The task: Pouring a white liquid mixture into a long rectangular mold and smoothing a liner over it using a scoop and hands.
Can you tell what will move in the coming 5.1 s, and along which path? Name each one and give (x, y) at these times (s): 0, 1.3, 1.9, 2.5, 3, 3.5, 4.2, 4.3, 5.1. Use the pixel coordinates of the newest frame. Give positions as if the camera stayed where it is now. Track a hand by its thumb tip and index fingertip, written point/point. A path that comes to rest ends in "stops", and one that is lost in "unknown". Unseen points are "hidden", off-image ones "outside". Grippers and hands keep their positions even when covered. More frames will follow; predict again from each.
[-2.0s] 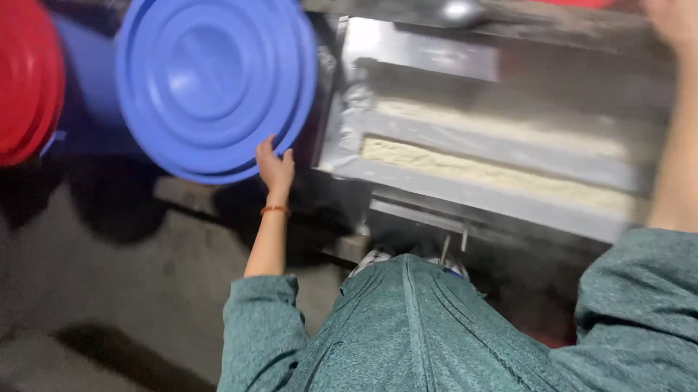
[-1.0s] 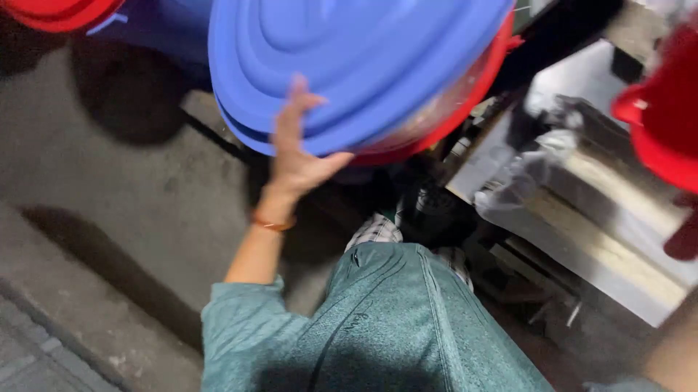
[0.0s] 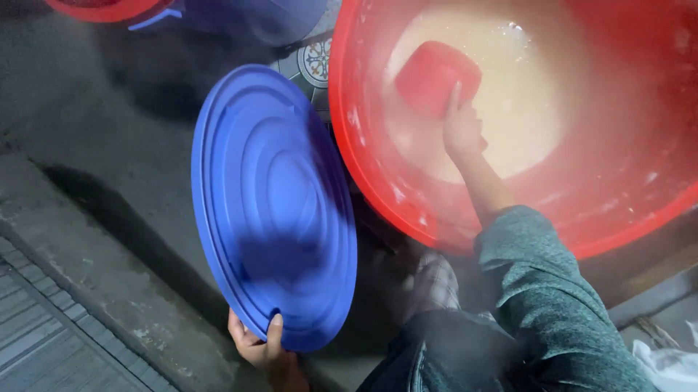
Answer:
round blue plastic lid: (277, 207) (473, 59) (488, 75) (465, 89) stops
red plastic scoop with handle: (438, 81) outside outside outside outside outside outside outside outside
left hand: (277, 318)/(235, 300) (525, 243)/(534, 219) (540, 264)/(569, 236) (483, 292)/(485, 269) outside outside outside outside outside
right hand: (455, 125)/(458, 86) outside outside outside outside outside outside outside outside

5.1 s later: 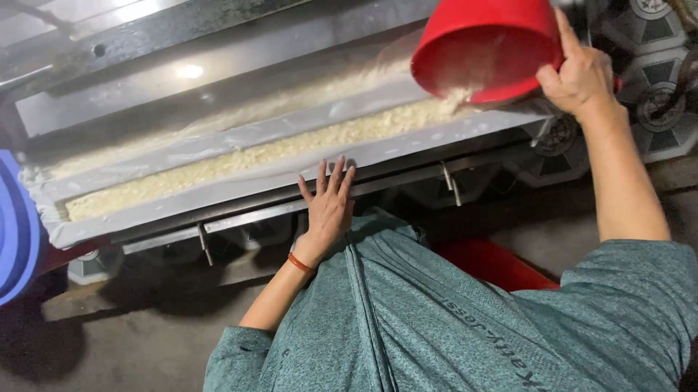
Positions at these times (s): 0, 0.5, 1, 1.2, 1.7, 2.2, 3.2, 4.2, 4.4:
red plastic scoop with handle: (487, 48) (560, 44) (402, 69) (361, 81) (276, 106) (204, 127) (46, 185) outside outside
left hand: (349, 197)/(352, 165) (351, 196)/(358, 171) (337, 204)/(336, 172) (318, 205)/(311, 175) (278, 215)/(267, 186) (219, 231)/(198, 204) (179, 243)/(146, 222) (76, 256)/(28, 240) (62, 261)/(12, 247)
right hand: (547, 67)/(557, 5) (605, 76)/(605, 75) (453, 101)/(463, 47) (408, 103)/(417, 52) (324, 125)/(321, 76) (252, 145)/(239, 101) (122, 195)/(70, 158) outside/(33, 227) outside

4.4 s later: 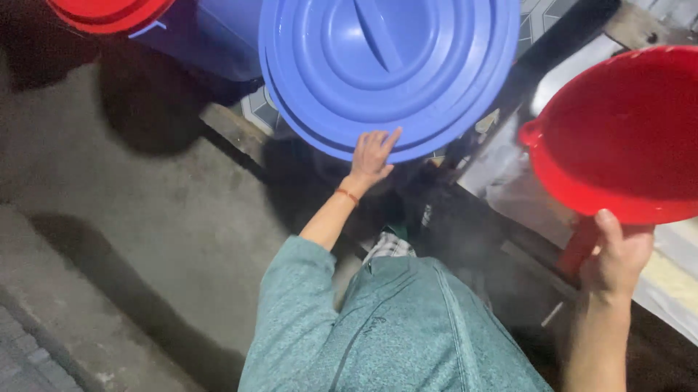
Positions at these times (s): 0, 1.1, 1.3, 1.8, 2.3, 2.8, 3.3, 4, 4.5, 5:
round blue plastic lid: (386, 41) (213, 119) (211, 111) (301, 27) (383, 30) (375, 38) (366, 49) stops
red plastic scoop with handle: (622, 135) (428, 100) (427, 100) (459, 105) (655, 218) outside outside outside outside outside
left hand: (391, 166)/(397, 130) (218, 188)/(181, 186) (216, 185)/(180, 181) (290, 138)/(247, 100) (424, 163)/(427, 127) (414, 141)/(436, 115) (421, 166)/(437, 118) (524, 210)/(528, 177) (557, 263)/(549, 232) (627, 335)/(667, 319)
right hand: (605, 211)/(616, 193) (429, 114)/(433, 89) (433, 107)/(447, 85) (495, 120)/(498, 120) outside outside outside outside outside outside

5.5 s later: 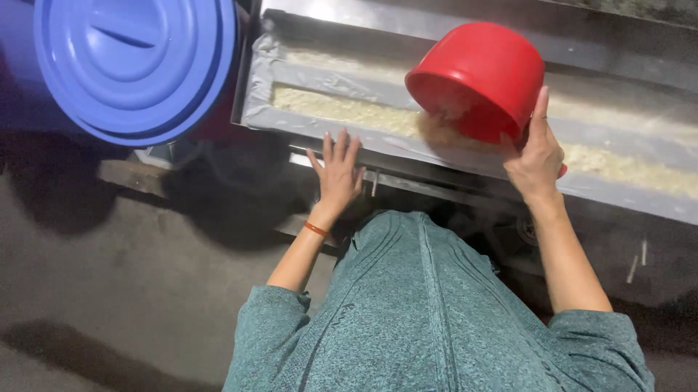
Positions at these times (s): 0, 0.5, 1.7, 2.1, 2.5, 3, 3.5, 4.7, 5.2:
red plastic scoop with handle: (478, 83) (354, 66) hidden hidden hidden outside outside outside hidden
thin white cloth liner: (491, 148) (491, 148) (491, 148) (489, 157) (508, 163) (509, 169) (493, 175) (495, 185) (479, 161)
left hand: (363, 171)/(360, 139) (332, 166)/(324, 136) (278, 138)/(275, 140) (272, 127)/(266, 119) (275, 107)/(269, 110) (267, 101)/(263, 106) (257, 99)/(255, 98) (250, 100)/(244, 103) (237, 112)/(230, 106)
right hand: (504, 135)/(545, 89) (398, 114)/(409, 63) unknown

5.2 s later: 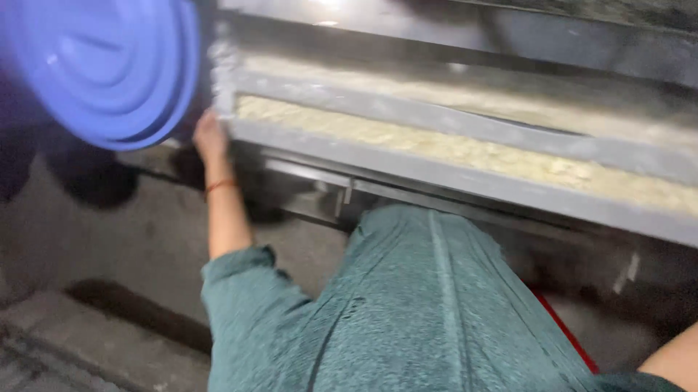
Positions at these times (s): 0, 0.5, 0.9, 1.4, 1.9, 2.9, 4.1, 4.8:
thin white cloth liner: (480, 155) (436, 144) (467, 148) (442, 142) (441, 146) (487, 154) (475, 151) (466, 157)
left hand: (218, 116)/(210, 110) (212, 87)/(210, 87) (205, 98)/(215, 103) (242, 79)/(235, 74) (247, 99)/(245, 99) (381, 148)/(378, 148) (471, 145)/(472, 148) (467, 181)/(478, 179)

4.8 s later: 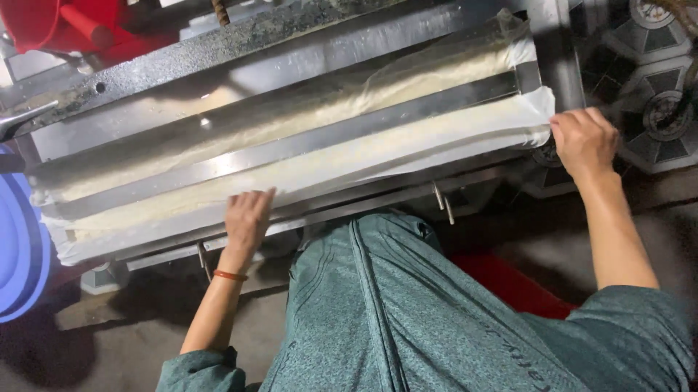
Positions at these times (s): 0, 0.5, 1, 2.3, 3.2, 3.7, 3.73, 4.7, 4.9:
thin white cloth liner: (311, 172) (307, 176) (311, 160) (311, 159) (350, 166) (346, 155) (343, 157) (348, 162) (331, 158)
left hand: (265, 193)/(271, 188) (261, 207)/(283, 202) (256, 170)/(254, 154) (268, 148)/(268, 148) (499, 108)/(511, 96) (491, 103)/(489, 100) (479, 105)/(475, 103) (409, 105)/(414, 93) (404, 104)/(408, 102)
right hand: (551, 119)/(551, 118) (554, 135)/(548, 135) (565, 84)/(575, 60) (549, 62)/(555, 61) (539, 135)/(540, 132) (491, 151)/(490, 150) (481, 153)/(480, 152) (528, 72)/(523, 77) (543, 76)/(540, 75)

